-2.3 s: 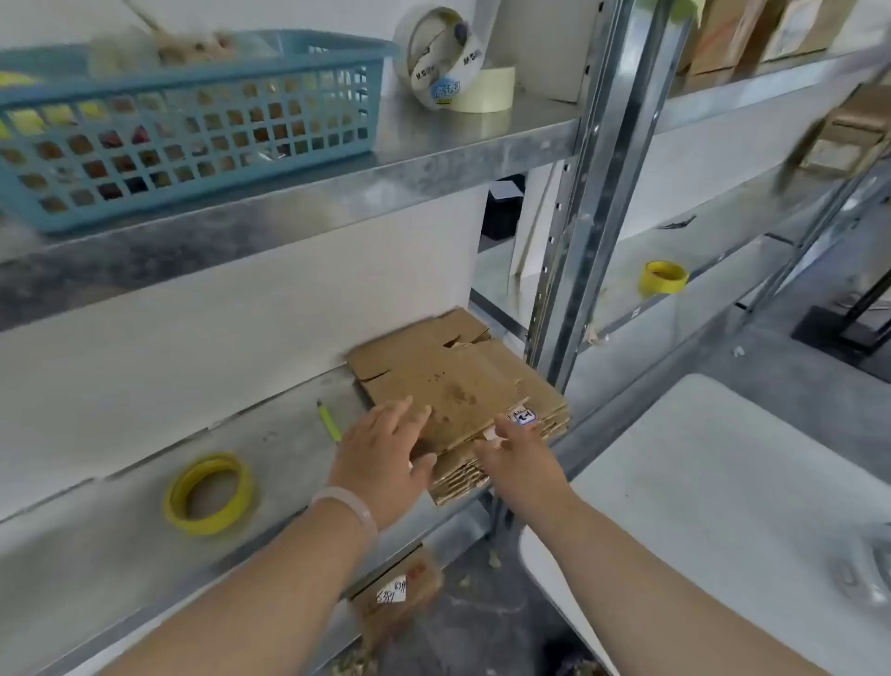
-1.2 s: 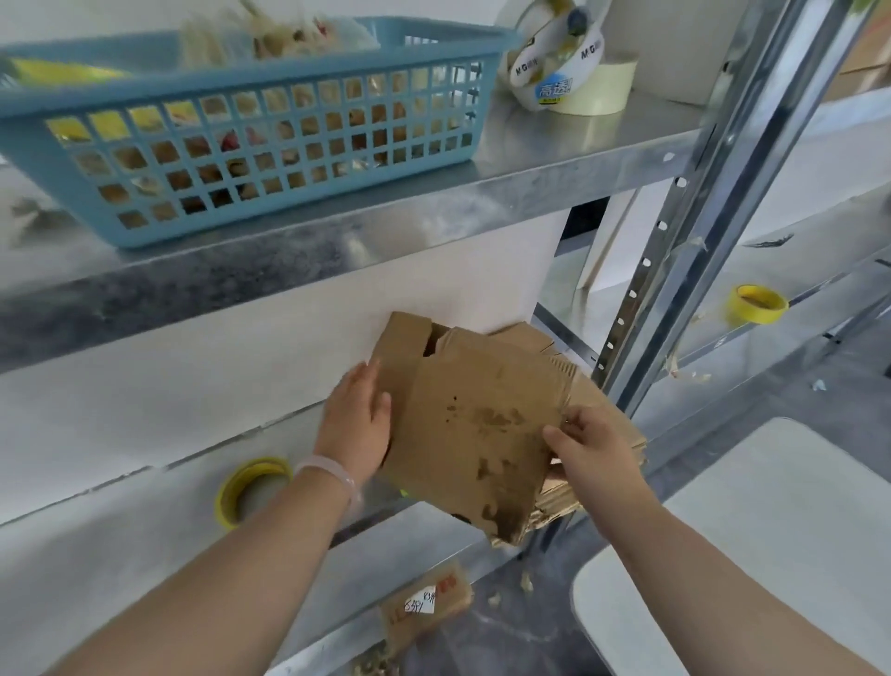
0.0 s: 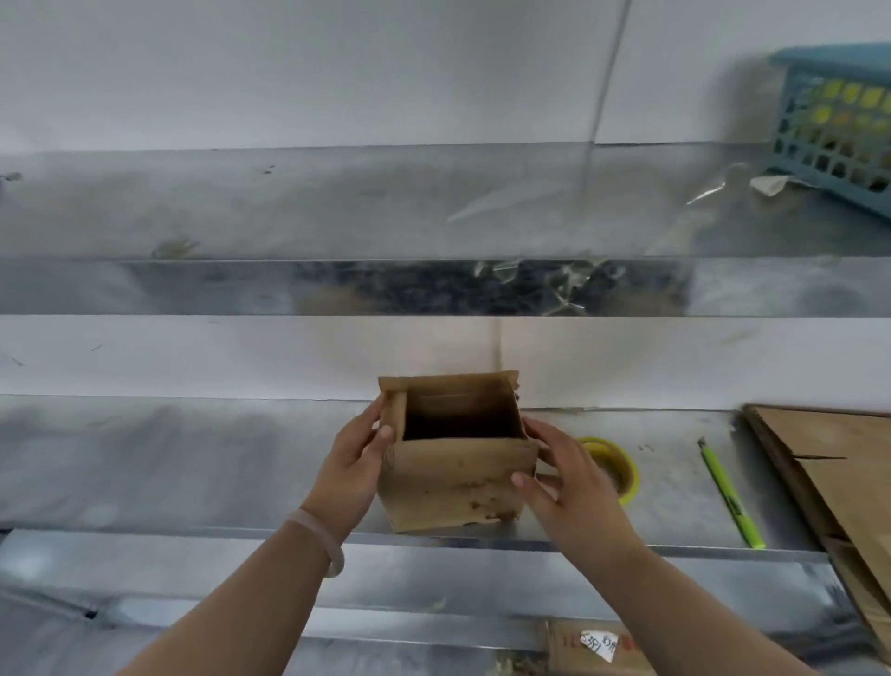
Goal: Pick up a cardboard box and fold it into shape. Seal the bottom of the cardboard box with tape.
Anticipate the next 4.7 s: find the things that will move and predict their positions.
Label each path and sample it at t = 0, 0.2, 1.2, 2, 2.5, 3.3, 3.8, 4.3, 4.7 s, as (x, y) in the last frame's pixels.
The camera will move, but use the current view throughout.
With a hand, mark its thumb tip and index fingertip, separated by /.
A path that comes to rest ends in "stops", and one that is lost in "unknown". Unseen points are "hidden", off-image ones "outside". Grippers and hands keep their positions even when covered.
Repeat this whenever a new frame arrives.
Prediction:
small brown cardboard box: (454, 453) (466, 449) (503, 440) (515, 443) (512, 445) (509, 458) (506, 462) (512, 461) (525, 462)
yellow tape roll: (604, 471) (604, 471) (604, 471) (604, 471) (598, 475) (531, 393) (517, 383) (516, 390) (506, 384)
left hand: (382, 420)/(390, 393) (405, 426)/(419, 406) (465, 430)/(443, 364) (489, 431)/(494, 410) (484, 431)/(484, 416) (499, 435)/(487, 391) (503, 412)/(495, 407) (508, 428)/(499, 414) (515, 422)/(496, 415)
right hand: (518, 475)/(523, 420) (523, 466)/(527, 419) (545, 440)/(579, 344) (561, 447)/(548, 397) (612, 501)/(597, 483) (561, 385)/(542, 388) (520, 410)/(503, 398) (546, 387)/(523, 396) (534, 388)/(536, 419)

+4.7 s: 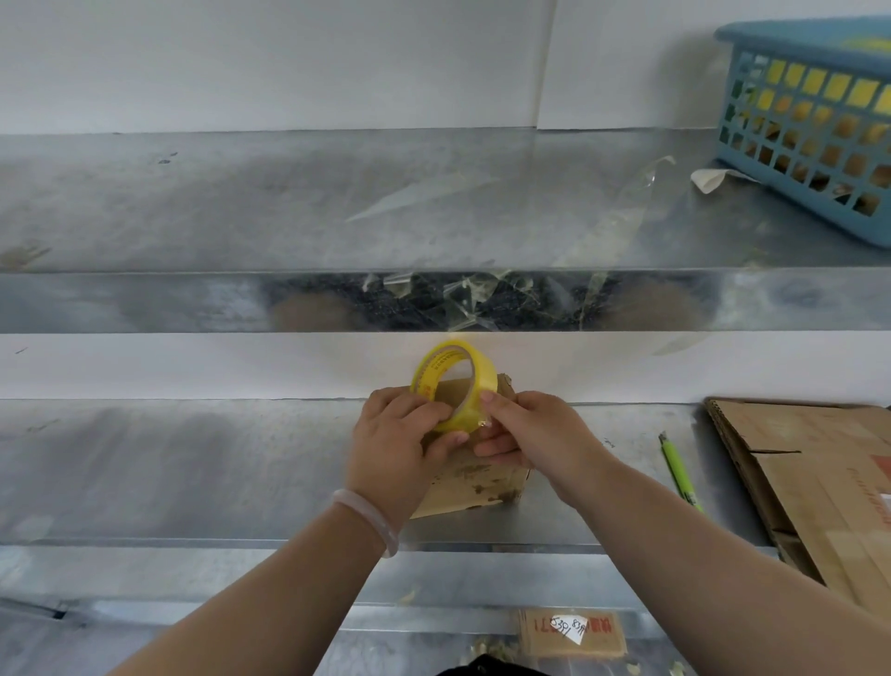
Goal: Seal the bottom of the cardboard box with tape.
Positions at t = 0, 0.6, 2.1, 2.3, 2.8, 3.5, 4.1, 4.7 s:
small brown cardboard box: (471, 468) (470, 452) (457, 464) (457, 462) (455, 464) (453, 486) stops
yellow tape roll: (454, 386) (465, 377) (452, 389) (453, 393) (452, 395) (448, 418) stops
left hand: (460, 427)/(444, 418) (457, 434)/(437, 388) (437, 426)/(409, 367) (426, 404)/(420, 381) (420, 403)/(405, 389) (413, 427)/(418, 408) (410, 417)/(416, 404) (410, 411)/(414, 402)
right hand: (479, 392)/(483, 423) (503, 390)/(499, 404) (501, 405)/(503, 418) (500, 406)/(504, 421) (498, 405)/(501, 419) (498, 428)/(500, 440) (497, 429)/(499, 439) (491, 431)/(496, 445)

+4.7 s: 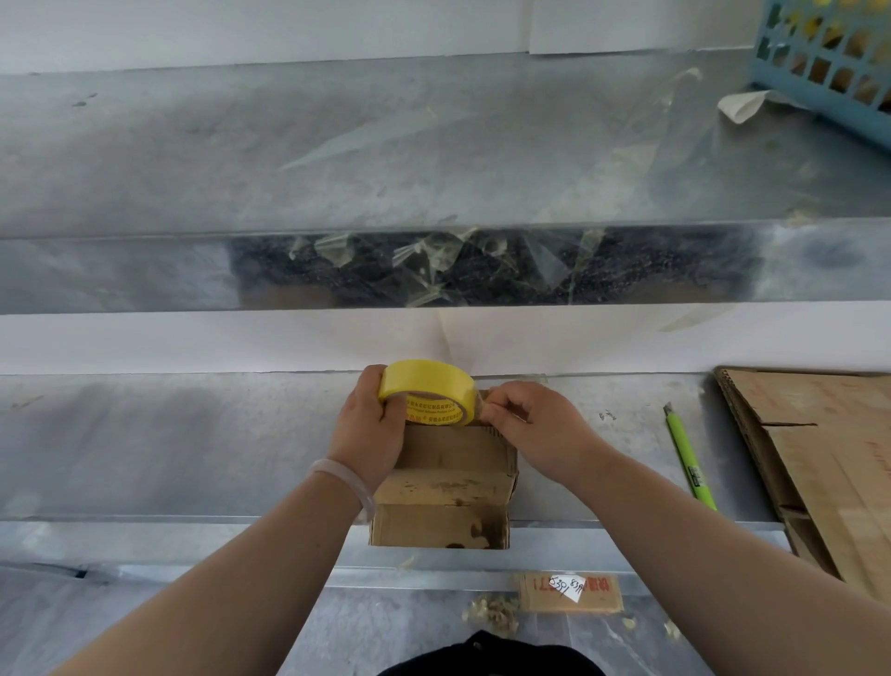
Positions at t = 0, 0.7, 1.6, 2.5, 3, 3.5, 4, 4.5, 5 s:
yellow tape roll: (429, 393) (428, 397) (440, 405) (451, 408) (439, 391) (437, 388) (429, 392) (431, 403) (427, 405)
left hand: (396, 387)/(399, 378) (394, 393)/(399, 383) (407, 411)/(409, 392) (433, 419)/(435, 402) (416, 381)/(425, 385) (424, 378)/(425, 382) (409, 371)/(419, 378) (398, 392)/(394, 382) (395, 394)/(387, 381)
right hand: (482, 408)/(488, 422) (483, 411)/(487, 425) (507, 408)/(505, 421) (554, 416)/(550, 422) (548, 404)/(542, 410) (537, 406)/(536, 422) (519, 410)/(513, 427) (527, 413)/(520, 426) (550, 402)/(538, 412)

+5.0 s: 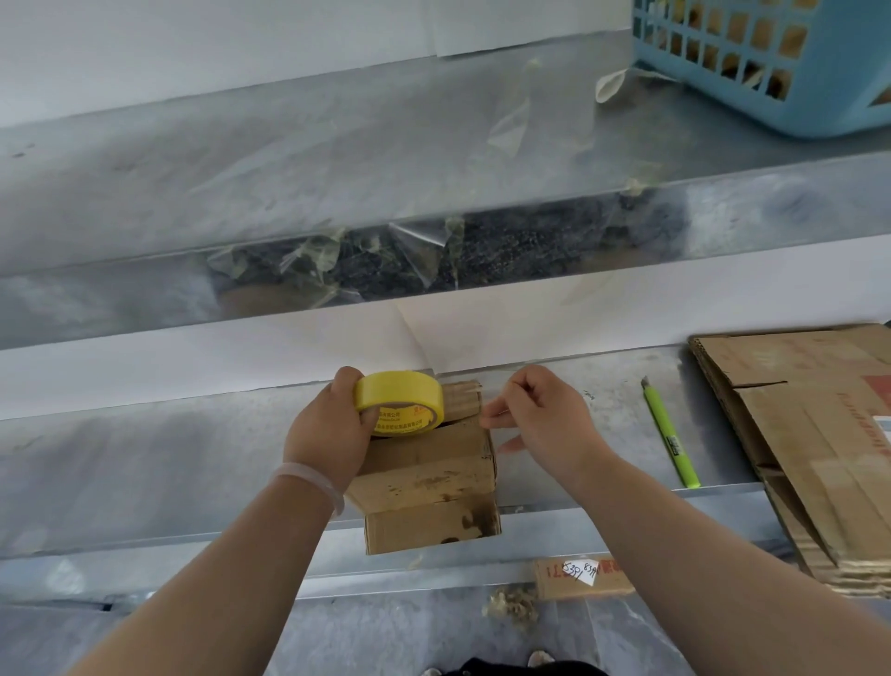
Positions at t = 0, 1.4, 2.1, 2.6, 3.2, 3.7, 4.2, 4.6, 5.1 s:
small brown cardboard box: (426, 467) (435, 470) (435, 469) (426, 467) (419, 470) (414, 470) (407, 466) stops
yellow tape roll: (400, 403) (415, 414) (415, 416) (415, 414) (414, 414) (415, 414) (413, 415) (415, 405) (409, 392)
left hand: (367, 396)/(359, 384) (390, 401)/(383, 380) (390, 401)/(384, 382) (390, 399)/(384, 383) (393, 398)/(385, 379) (389, 408)/(402, 379) (388, 417)/(409, 390) (396, 394)/(413, 362) (381, 393)/(410, 356)
right hand: (515, 387)/(504, 398) (524, 437)/(511, 442) (504, 455)/(497, 431) (448, 493)/(488, 397) (444, 490)/(448, 372) (437, 483)/(441, 382) (429, 478)/(434, 378) (426, 473)/(430, 391) (423, 476)/(435, 393)

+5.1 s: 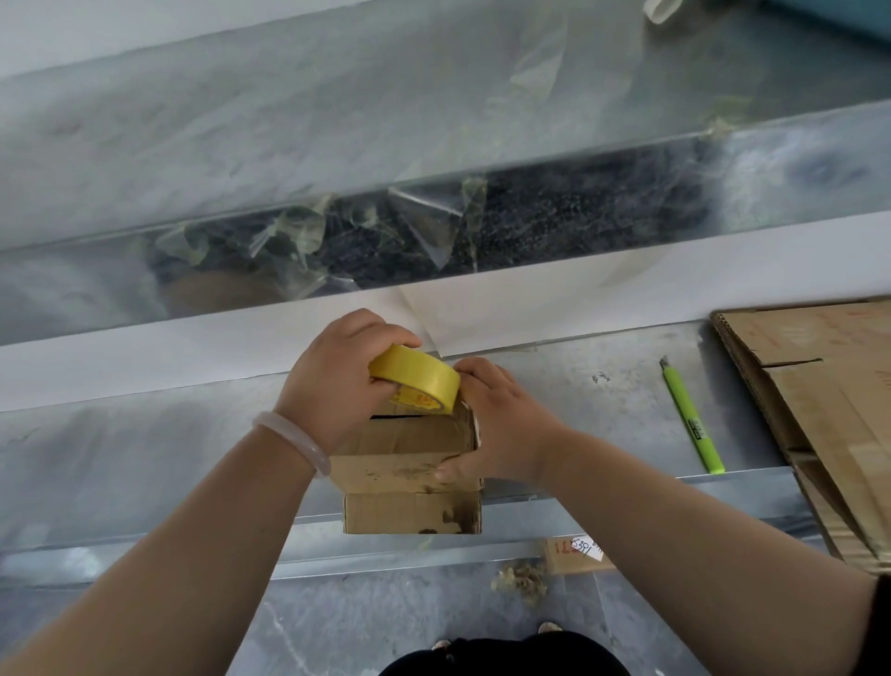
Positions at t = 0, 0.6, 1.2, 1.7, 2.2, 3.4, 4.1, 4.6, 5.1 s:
small brown cardboard box: (411, 454) (412, 452) (411, 452) (405, 454) (396, 454) (402, 459) (397, 463) stops
yellow tape roll: (415, 381) (414, 386) (416, 390) (377, 395) (339, 395) (302, 435) stops
left hand: (384, 382)/(415, 341) (393, 386)/(415, 353) (398, 389)/(419, 359) (354, 405)/(382, 365) (330, 412)/(358, 361) (330, 447)/(337, 377) (330, 448)/(336, 387) (331, 444)/(336, 387) (311, 438)/(330, 385)
right hand: (432, 469)/(442, 379) (433, 455)/(441, 383) (433, 454)/(439, 380) (438, 453)/(441, 373) (434, 450)/(435, 372) (444, 458)/(438, 375) (395, 466)/(396, 393) (394, 466)/(394, 389) (390, 461)/(386, 387)

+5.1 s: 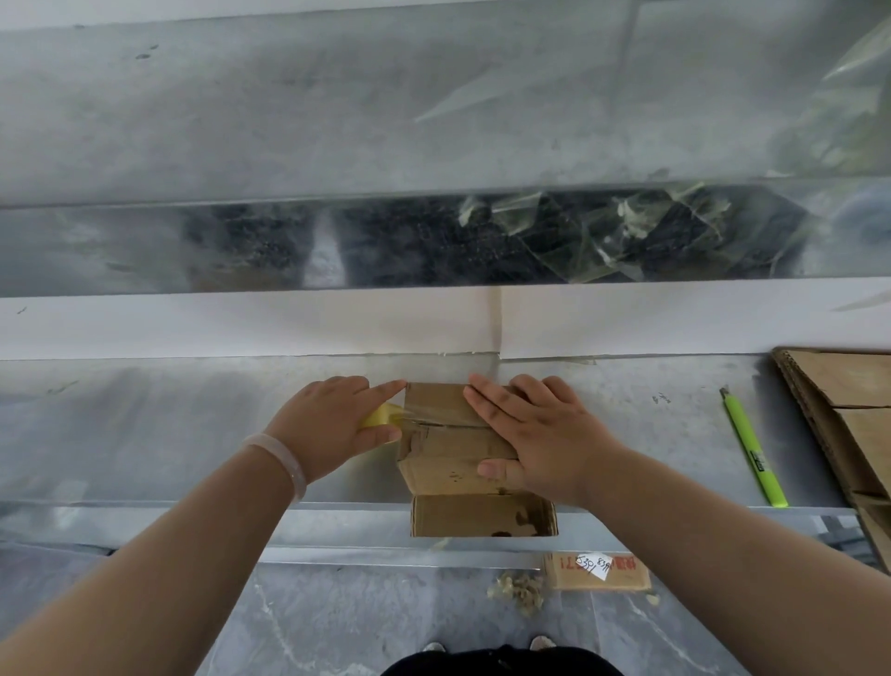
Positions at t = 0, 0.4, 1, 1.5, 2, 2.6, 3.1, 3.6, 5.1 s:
small brown cardboard box: (475, 459) (474, 458) (478, 462) (495, 459) (508, 461) (517, 460) (520, 461) (545, 460) (564, 444)
yellow tape roll: (383, 418) (385, 424) (387, 424) (386, 438) (392, 443) (396, 445) (390, 455) (428, 471) (461, 455)
green utility knife: (753, 447) (753, 447) (753, 447) (753, 447) (753, 447) (753, 447) (753, 447) (753, 447) (585, 457)
left hand: (401, 424)/(404, 373) (400, 428)/(409, 370) (405, 429)/(412, 374) (391, 430)/(410, 388) (415, 427)/(420, 377) (410, 443)/(417, 400) (420, 443)/(421, 407) (454, 451)/(446, 441) (481, 433)/(477, 435)
right hand: (478, 457)/(467, 382) (478, 462)/(448, 402) (444, 465)/(441, 388) (472, 458)/(466, 393) (488, 455)/(472, 390) (498, 453)/(477, 406) (500, 453)/(477, 406) (535, 456)/(509, 405) (589, 496)/(578, 446)

